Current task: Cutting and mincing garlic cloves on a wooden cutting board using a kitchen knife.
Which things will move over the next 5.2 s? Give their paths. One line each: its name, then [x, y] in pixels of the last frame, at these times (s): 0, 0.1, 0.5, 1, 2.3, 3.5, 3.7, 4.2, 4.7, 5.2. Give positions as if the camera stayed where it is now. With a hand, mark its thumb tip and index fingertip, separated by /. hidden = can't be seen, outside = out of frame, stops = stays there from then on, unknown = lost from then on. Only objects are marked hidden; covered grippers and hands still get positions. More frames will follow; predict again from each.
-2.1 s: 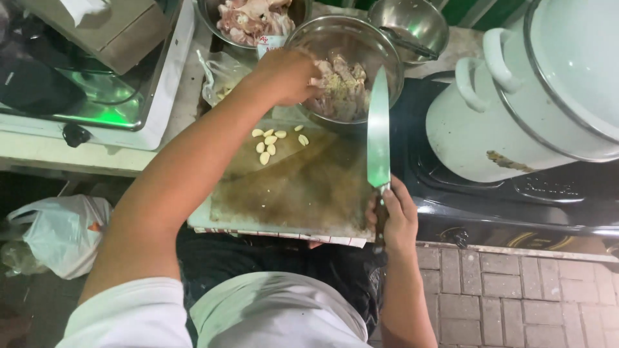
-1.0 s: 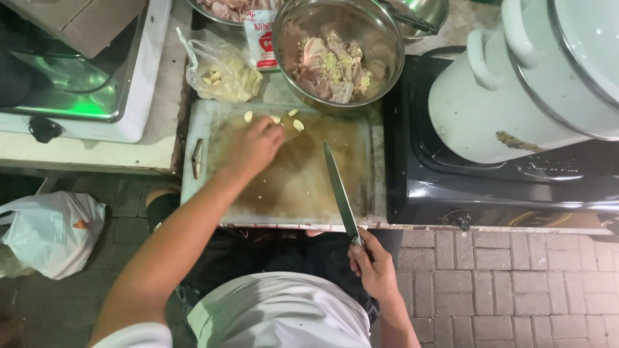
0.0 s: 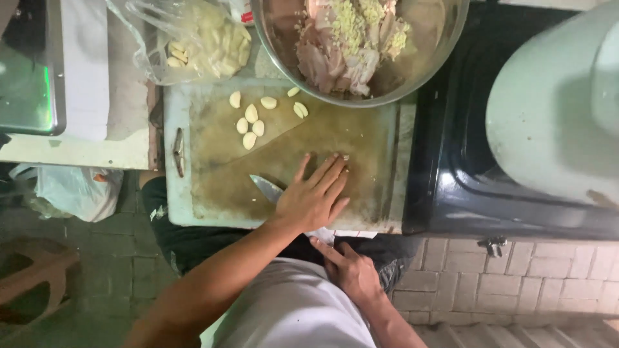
kitchen knife with dark handle: [302, 217] [297, 212] [301, 203] [303, 220] [360, 251] [314, 226] [316, 217] [318, 219] [301, 256] [340, 251]
peeled garlic clove: hidden hidden [325, 125] hidden hidden hidden hidden [297, 207] [297, 208] [303, 182]
left hand: [350, 199]/[347, 172] [350, 195]/[348, 164] [350, 181]/[343, 142] [319, 186]/[311, 144] [290, 193]/[295, 192] [354, 202]/[364, 178] [353, 199]/[359, 173] [262, 203]/[259, 194] [300, 215]/[292, 207] [301, 186]/[300, 183]
right hand: [327, 261]/[314, 240] [327, 259]/[315, 240] [333, 254]/[319, 234] [327, 264]/[314, 241] [371, 303]/[369, 264] [335, 266]/[322, 245] [339, 258]/[325, 239] [342, 275]/[334, 241] [327, 288]/[329, 313] [360, 308]/[354, 267]

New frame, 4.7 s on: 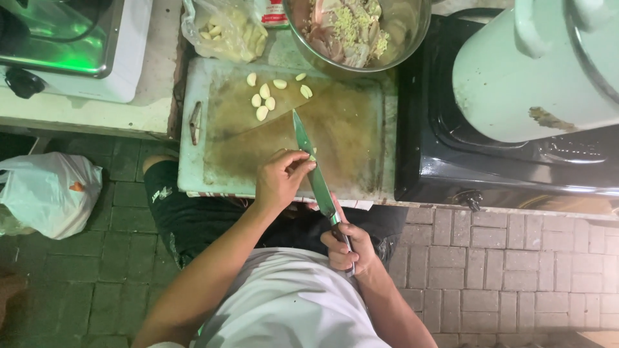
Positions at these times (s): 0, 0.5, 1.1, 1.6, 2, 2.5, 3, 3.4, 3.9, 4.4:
kitchen knife with dark handle: [320, 187] [348, 201] [363, 195] [361, 189] [348, 191] [303, 186] [296, 187] [298, 178] [302, 189] [301, 196]
peeled garlic clove: [312, 156] [311, 149] [311, 150] [311, 142] stops
peeled garlic clove: [270, 103] [270, 103] [270, 103] [270, 103] [270, 103] [270, 103] hidden hidden hidden [277, 172]
left hand: [315, 161]/[307, 155] [311, 147]/[310, 146] [312, 153]/[314, 149] [304, 146]/[306, 136] [271, 112]/[276, 108] [260, 155]/[257, 143] [322, 143]/[324, 113] [314, 132]/[309, 108] [317, 136]/[307, 102] [277, 186]/[268, 172]
right hand: [345, 214]/[347, 239] [370, 251]/[361, 217] [371, 237]/[371, 205] [366, 234]/[368, 201] [353, 238]/[354, 203] [323, 226]/[312, 201] [321, 220]/[308, 199] [324, 213]/[310, 193] [326, 219]/[309, 196] [324, 232]/[309, 201]

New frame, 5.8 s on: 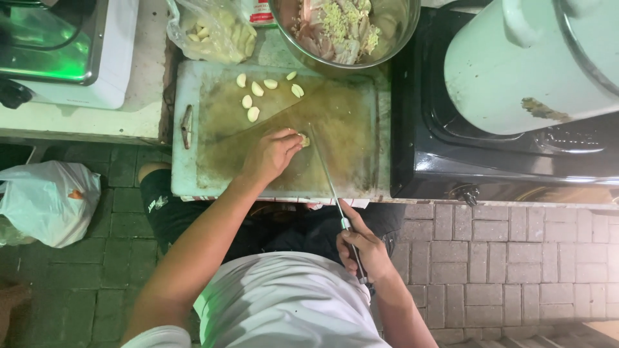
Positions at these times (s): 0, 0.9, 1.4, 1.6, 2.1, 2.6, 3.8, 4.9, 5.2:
kitchen knife with dark handle: [335, 195] [335, 195] [334, 194] [333, 192] [329, 193] [330, 194] [330, 191] [333, 183] [326, 173]
peeled garlic clove: [306, 141] [306, 141] [306, 141] [306, 141] [304, 144] [301, 145] [300, 144] [307, 157] [309, 161]
left hand: [300, 147]/[301, 145] [274, 158]/[278, 148] [268, 175]/[268, 171] [276, 163]/[274, 158] [297, 140]/[303, 136] [289, 145]/[293, 136] [306, 151]/[301, 142] [308, 157]/[306, 153] [316, 168]/[314, 161]
right hand: [346, 234]/[340, 200] [346, 231]/[340, 199] [344, 230]/[340, 202] [342, 229]/[339, 200] [341, 228]/[335, 198] [341, 227]/[334, 197] [341, 225]/[334, 197] [350, 213]/[343, 199] [337, 204]/[339, 195]

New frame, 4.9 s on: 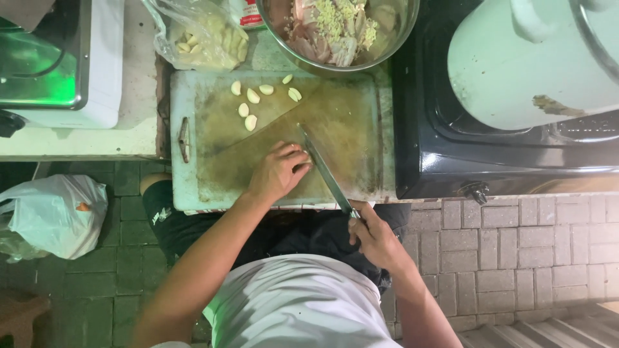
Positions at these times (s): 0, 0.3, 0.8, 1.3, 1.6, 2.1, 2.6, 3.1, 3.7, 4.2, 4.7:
kitchen knife with dark handle: [337, 191] [329, 182] [329, 185] [330, 187] [330, 186] [323, 184] [322, 180] [318, 169] [317, 165] [315, 163] [312, 162]
peeled garlic clove: [309, 165] [311, 169] [309, 174] [313, 177] [313, 177] [313, 176] [313, 175] stops
left hand: [310, 166]/[307, 162] [318, 177]/[315, 170] [294, 170]/[293, 166] [309, 169]/[312, 169] [319, 182]/[316, 173] [317, 180]/[314, 172] [311, 177]/[313, 175] [310, 178]/[315, 175] [309, 179]/[315, 176] [310, 180]/[315, 176] [307, 185]/[312, 178]
right hand: [355, 222]/[347, 207] [342, 213]/[343, 204] [341, 216]/[338, 197] [338, 216]/[336, 197] [338, 216]/[336, 196] [334, 216]/[332, 195] [334, 215]/[332, 193] [327, 201]/[328, 191] [326, 198]/[332, 198] [324, 197]/[329, 196] [320, 195]/[325, 193]

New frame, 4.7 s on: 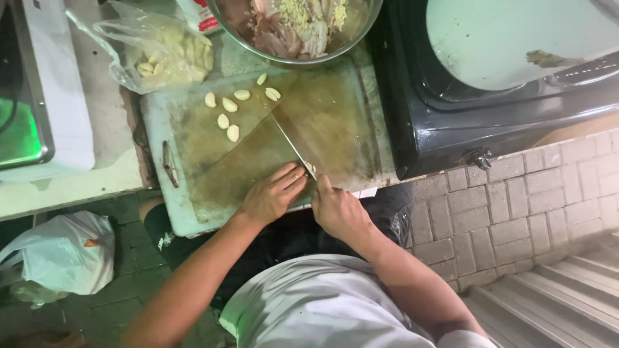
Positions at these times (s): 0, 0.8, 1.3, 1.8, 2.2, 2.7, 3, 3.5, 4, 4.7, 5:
kitchen knife with dark handle: [303, 161] [301, 160] [301, 163] [296, 165] [294, 167] [292, 166] [291, 165] [286, 164] stops
left hand: [302, 186]/[306, 178] [300, 187]/[306, 181] [300, 184]/[303, 180] [301, 186]/[302, 181] [298, 186]/[301, 185] [298, 187]/[298, 187] [298, 189]/[300, 186] [293, 190]/[295, 188] [289, 189]/[296, 183] [290, 190]/[289, 191] [290, 190]/[289, 189]
right hand: [317, 194]/[322, 190] [315, 192]/[323, 188] [318, 195]/[326, 193] [317, 196]/[323, 191] [312, 196]/[321, 193] [316, 202]/[321, 198] [316, 203]/[321, 199] [308, 203]/[315, 199] [309, 201]/[315, 195] [304, 198]/[311, 193] [306, 203]/[312, 196]

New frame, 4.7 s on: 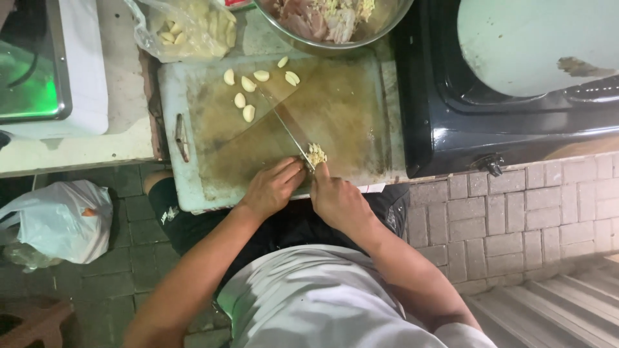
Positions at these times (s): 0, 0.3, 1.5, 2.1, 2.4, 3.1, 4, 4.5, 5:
kitchen knife with dark handle: [299, 148] [298, 147] [295, 158] [293, 154] [293, 154] [334, 146] [319, 159] [316, 160] [313, 157]
left hand: [305, 174]/[302, 175] [303, 175]/[301, 174] [299, 177]/[297, 180] [298, 176]/[297, 177] [298, 177]/[297, 177] [313, 163]/[315, 163] [320, 169]/[319, 168] [314, 167]/[312, 173] [314, 171]/[306, 177]
right hand: [315, 184]/[322, 180] [317, 190]/[322, 184] [313, 198]/[319, 190] [312, 194]/[316, 179] [311, 195]/[316, 187] [355, 181]/[362, 180] [342, 192]/[346, 186] [335, 197]/[340, 193] [331, 194]/[336, 190]

